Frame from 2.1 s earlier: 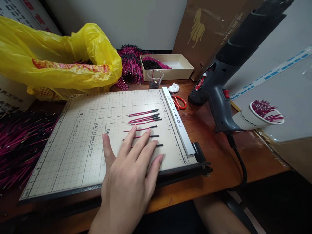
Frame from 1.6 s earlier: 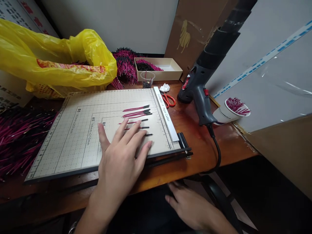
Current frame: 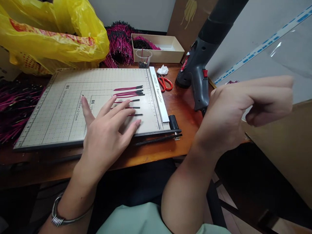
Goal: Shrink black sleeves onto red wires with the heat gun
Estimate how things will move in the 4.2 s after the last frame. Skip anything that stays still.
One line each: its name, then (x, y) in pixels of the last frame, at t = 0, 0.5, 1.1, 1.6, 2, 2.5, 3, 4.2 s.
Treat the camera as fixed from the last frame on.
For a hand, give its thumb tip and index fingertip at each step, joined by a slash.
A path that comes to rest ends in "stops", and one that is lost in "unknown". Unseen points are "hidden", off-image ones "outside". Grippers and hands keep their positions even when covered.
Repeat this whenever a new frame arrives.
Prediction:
red wire with black sleeve: (136, 115) (136, 115) (136, 115) (136, 115) (130, 115) (129, 118) stops
left hand: (139, 119)/(139, 117) (138, 119)/(139, 117) (138, 119)/(139, 116) (135, 116)/(137, 117) stops
right hand: (250, 92)/(257, 116) (252, 106)/(223, 119) (194, 38)/(180, 84) (148, 128)/(147, 115) (149, 126)/(145, 116) (152, 127)/(145, 116) (153, 129)/(145, 117) (153, 129)/(145, 117)

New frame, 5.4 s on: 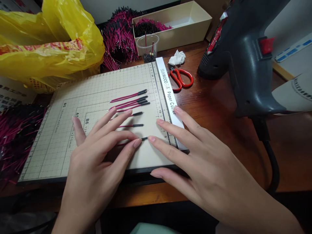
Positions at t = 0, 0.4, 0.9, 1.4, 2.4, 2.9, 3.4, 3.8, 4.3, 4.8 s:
red wire with black sleeve: (143, 138) (144, 139) (126, 147) stops
red wire with black sleeve: (128, 126) (128, 126) (128, 126) (123, 133) (127, 132) stops
red wire with black sleeve: (132, 115) (132, 115) (132, 115) (132, 115) (132, 115) (132, 115) (130, 115) (139, 114) stops
left hand: (134, 138)/(138, 143) (133, 139)/(137, 144) (130, 138)/(134, 139) (129, 129)/(132, 133) unknown
right hand: (156, 166)/(150, 141) (155, 165)/(149, 141) (144, 171)/(149, 128) (144, 164)/(147, 129) (140, 164)/(150, 118) (132, 159)/(146, 113) (132, 155)/(145, 113) (134, 151)/(146, 114) (135, 149)/(145, 115) (136, 148)/(144, 116)

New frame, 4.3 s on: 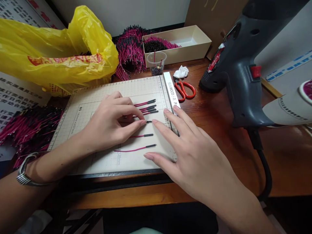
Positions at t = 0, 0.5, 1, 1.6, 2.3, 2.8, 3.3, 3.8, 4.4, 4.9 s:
red wire with black sleeve: (147, 122) (147, 121) (147, 122) (147, 123) (148, 123) (148, 124) (148, 123) (132, 126) (139, 125) (139, 125)
left hand: (145, 119)/(143, 123) (146, 119)/(142, 123) (146, 120)/(143, 124) (146, 122)/(144, 125) (146, 122)/(144, 126) (146, 122)/(144, 125) (146, 122)/(144, 126) (147, 124)/(144, 126) (147, 111)/(145, 115) (142, 109)/(140, 113)

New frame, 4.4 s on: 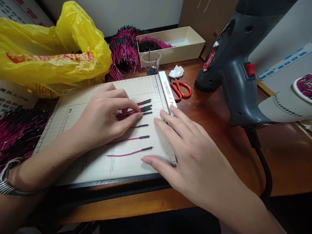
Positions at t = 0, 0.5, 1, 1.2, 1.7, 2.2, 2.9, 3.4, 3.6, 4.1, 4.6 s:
red wire with black sleeve: (142, 114) (140, 115) (140, 113) (140, 114) (142, 118) (142, 118) (142, 119) (141, 119) (142, 119) (136, 120) (136, 120)
left hand: (142, 112)/(140, 116) (136, 110)/(135, 114) (137, 111)/(135, 114) (137, 112)/(134, 115) (140, 114)/(137, 119) (140, 117)/(137, 121) (140, 116)/(138, 121) (139, 118)/(138, 121) (139, 119)/(138, 122) (139, 107)/(137, 112) (138, 107)/(136, 112)

